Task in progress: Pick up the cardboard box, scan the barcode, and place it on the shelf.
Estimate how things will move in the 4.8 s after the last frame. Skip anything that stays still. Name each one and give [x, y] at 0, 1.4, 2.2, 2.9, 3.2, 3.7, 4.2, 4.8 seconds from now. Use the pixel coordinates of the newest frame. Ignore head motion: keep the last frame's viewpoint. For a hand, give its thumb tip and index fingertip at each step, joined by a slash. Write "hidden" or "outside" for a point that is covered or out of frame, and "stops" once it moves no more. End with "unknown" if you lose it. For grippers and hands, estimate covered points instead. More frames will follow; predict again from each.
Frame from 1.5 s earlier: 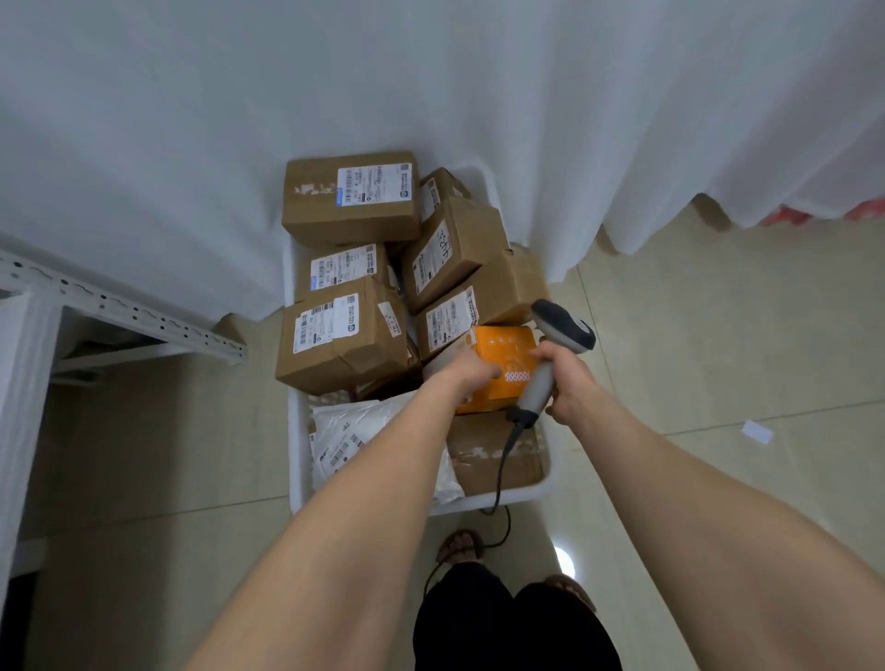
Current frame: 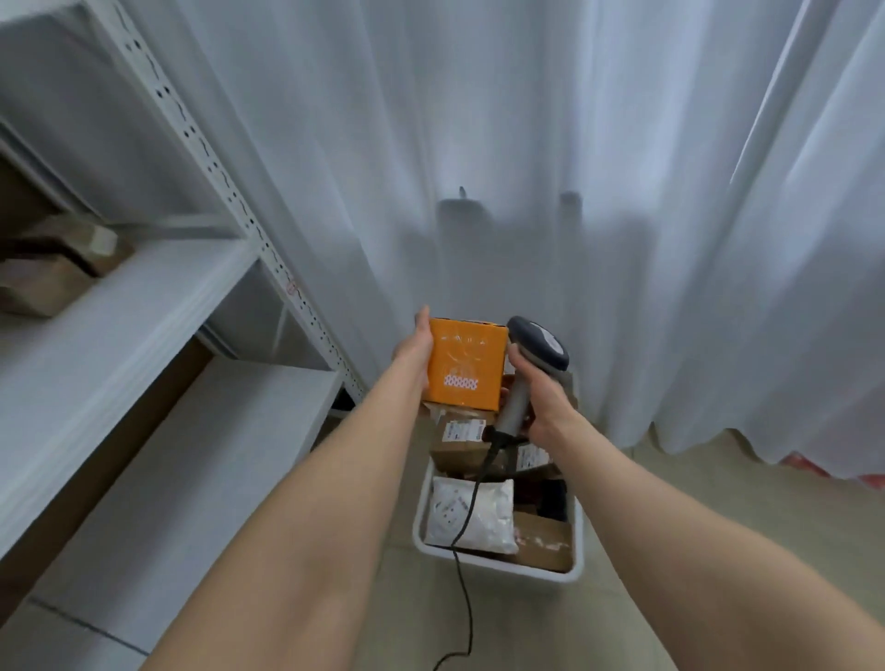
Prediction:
gray corded barcode scanner: [523, 380] [367, 475] [310, 498] [265, 504] [234, 488] [121, 400] [59, 337] [28, 308]
orange cardboard box: [466, 364] outside outside outside outside outside outside outside
left hand: [423, 300]/[444, 342] [152, 436]/[219, 421] [236, 503]/[196, 452] [179, 498]/[147, 463] [32, 506]/[75, 496] outside outside outside
right hand: [505, 347]/[507, 358] [320, 456]/[334, 438] [243, 480]/[248, 477] [184, 487]/[195, 481] [148, 459]/[175, 468] [19, 361]/[72, 366] [13, 335]/[35, 329] outside/[6, 301]

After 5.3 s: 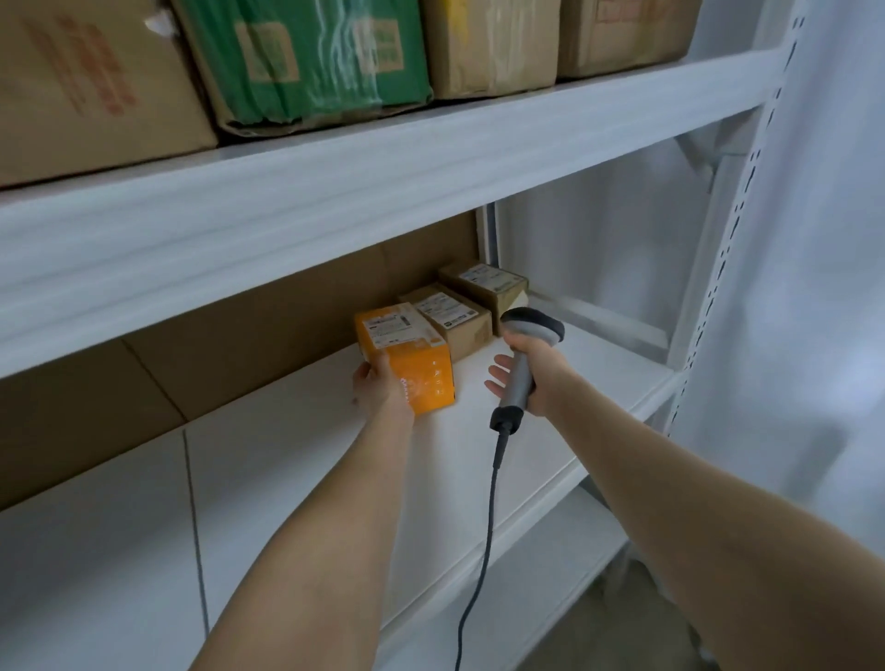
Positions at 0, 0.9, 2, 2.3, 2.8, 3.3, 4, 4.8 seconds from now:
gray corded barcode scanner: [521, 367] [536, 351] outside outside outside outside outside outside
orange cardboard box: [407, 354] [396, 332] [405, 333] stops
left hand: [381, 350]/[376, 363] [426, 301]/[403, 293] outside outside outside outside outside outside
right hand: [497, 339]/[502, 348] [512, 321]/[516, 339] outside outside outside outside outside outside

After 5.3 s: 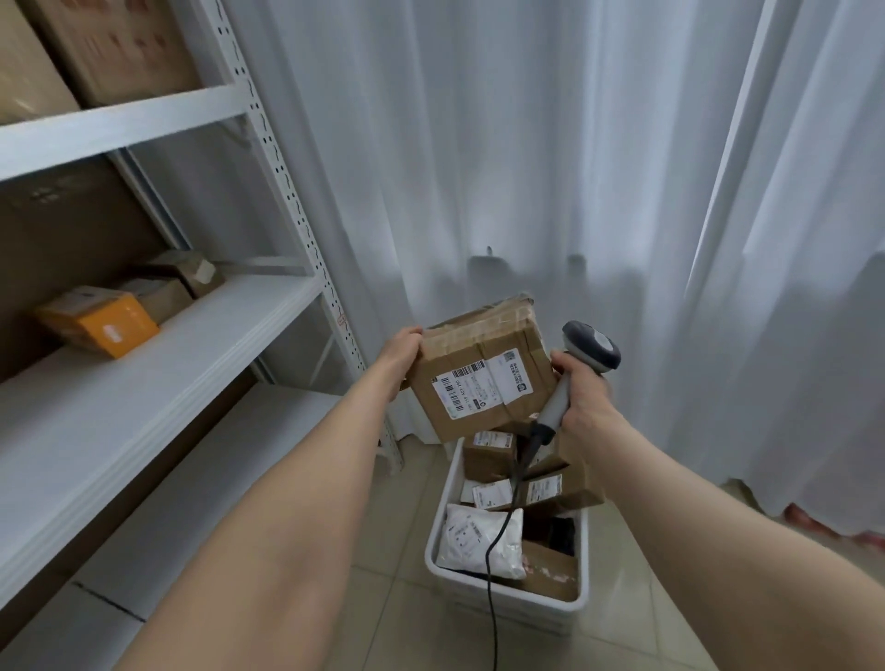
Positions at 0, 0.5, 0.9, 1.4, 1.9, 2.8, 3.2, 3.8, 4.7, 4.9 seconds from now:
gray corded barcode scanner: [568, 379] [506, 369] [458, 359] [414, 372] [432, 360] [417, 395] [428, 418] [441, 424] [392, 392] [384, 395]
wide brown cardboard box with white label: [481, 369] [418, 384] [379, 383] [346, 352] [338, 379] [339, 437] [332, 411] [363, 369] [356, 377] [348, 382]
left hand: [421, 348]/[434, 332] [395, 351]/[381, 364] [342, 415]/[335, 362] [310, 362]/[314, 374] [281, 369]/[280, 390] [326, 390]/[336, 357] [304, 337]/[309, 368] [273, 296]/[301, 316] [333, 396]/[323, 366] [323, 401]/[315, 372]
right hand: [543, 357]/[547, 361] [475, 346]/[486, 347] [433, 354]/[440, 348] [391, 360]/[395, 356] [398, 335]/[425, 337] [375, 380]/[397, 378] [382, 378]/[404, 392] [417, 378]/[414, 397] [356, 373]/[362, 381] [347, 382]/[354, 384]

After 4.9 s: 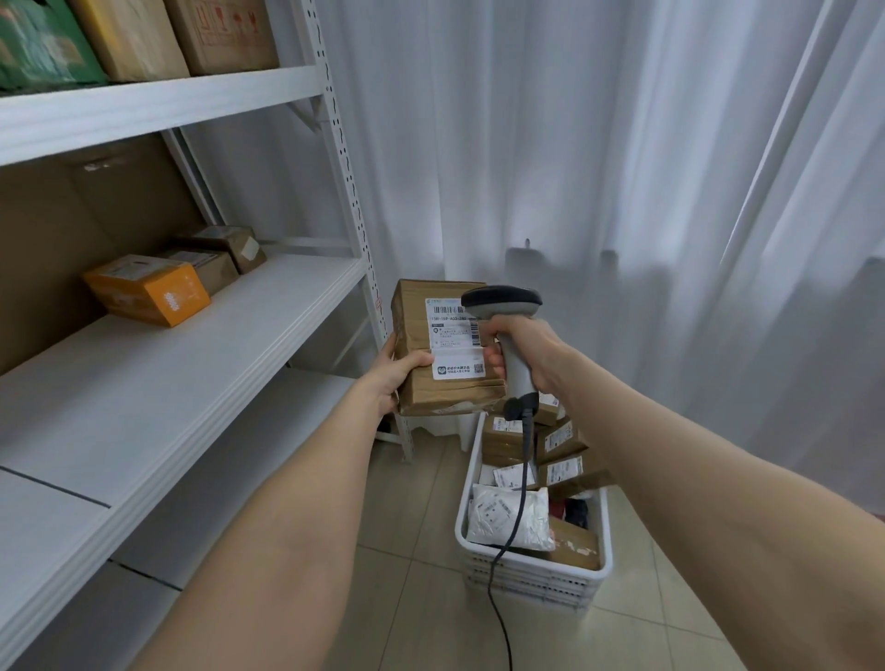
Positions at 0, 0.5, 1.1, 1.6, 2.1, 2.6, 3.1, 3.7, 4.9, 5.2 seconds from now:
gray corded barcode scanner: [513, 349] [498, 345] [464, 336] [429, 328] [400, 286] [252, 143] outside outside outside [12, 105]
wide brown cardboard box with white label: [447, 346] [430, 348] [399, 347] [367, 343] [305, 304] [50, 32] outside outside outside outside
left hand: [436, 359]/[415, 335] [418, 360]/[395, 334] [385, 359]/[366, 338] [352, 356]/[333, 336] [289, 314]/[263, 299] [4, 9]/outside unknown
right hand: [481, 336]/[481, 339] [467, 334]/[466, 336] [432, 323]/[433, 326] [395, 317]/[398, 319] [364, 267]/[368, 273] [185, 98]/[205, 108] outside outside outside outside

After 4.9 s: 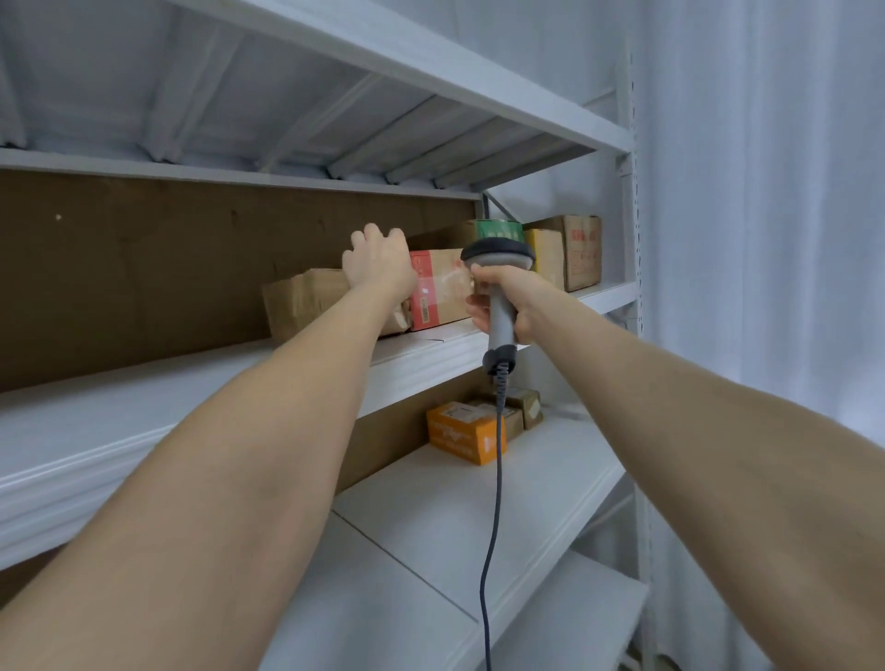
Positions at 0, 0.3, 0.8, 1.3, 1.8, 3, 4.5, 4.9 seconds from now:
gray corded barcode scanner: [501, 303] [602, 332] outside outside outside outside outside outside
left hand: [403, 267]/[394, 237] [518, 298]/[506, 272] [822, 414]/[795, 383] outside outside outside outside outside
right hand: [465, 274]/[475, 289] [566, 300]/[568, 314] outside outside outside outside outside outside

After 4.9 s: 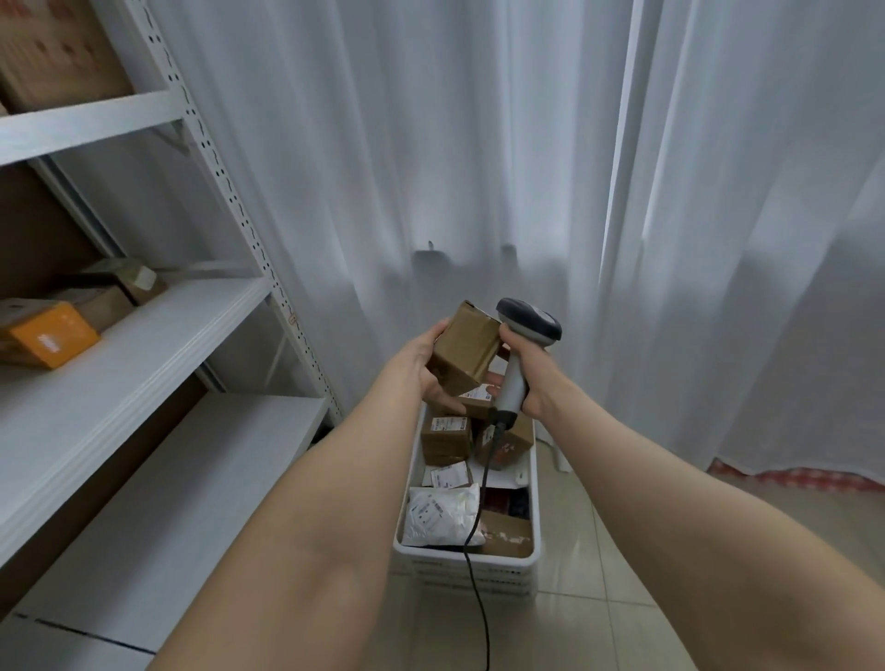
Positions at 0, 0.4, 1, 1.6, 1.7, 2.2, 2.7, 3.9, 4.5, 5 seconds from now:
gray corded barcode scanner: [517, 360] [475, 368] [429, 369] [387, 354] [383, 351] [349, 339] [283, 357] [120, 383] [48, 359] [58, 337]
long narrow brown cardboard box: [465, 347] [415, 340] [372, 339] [357, 357] [353, 356] [320, 351] [255, 345] [45, 396] outside outside
left hand: [459, 322]/[468, 360] [411, 363]/[405, 359] [361, 370]/[349, 360] [346, 387]/[335, 371] [342, 387]/[332, 372] [311, 380]/[305, 368] [248, 371]/[245, 367] [13, 406]/[27, 425] outside outside
right hand: [492, 329]/[487, 336] [446, 337]/[451, 347] [400, 344]/[408, 348] [358, 340]/[359, 341] [353, 338]/[355, 339] [317, 328]/[319, 330] [246, 349]/[250, 351] [53, 374]/[73, 382] outside/[20, 347] [20, 328]/[42, 335]

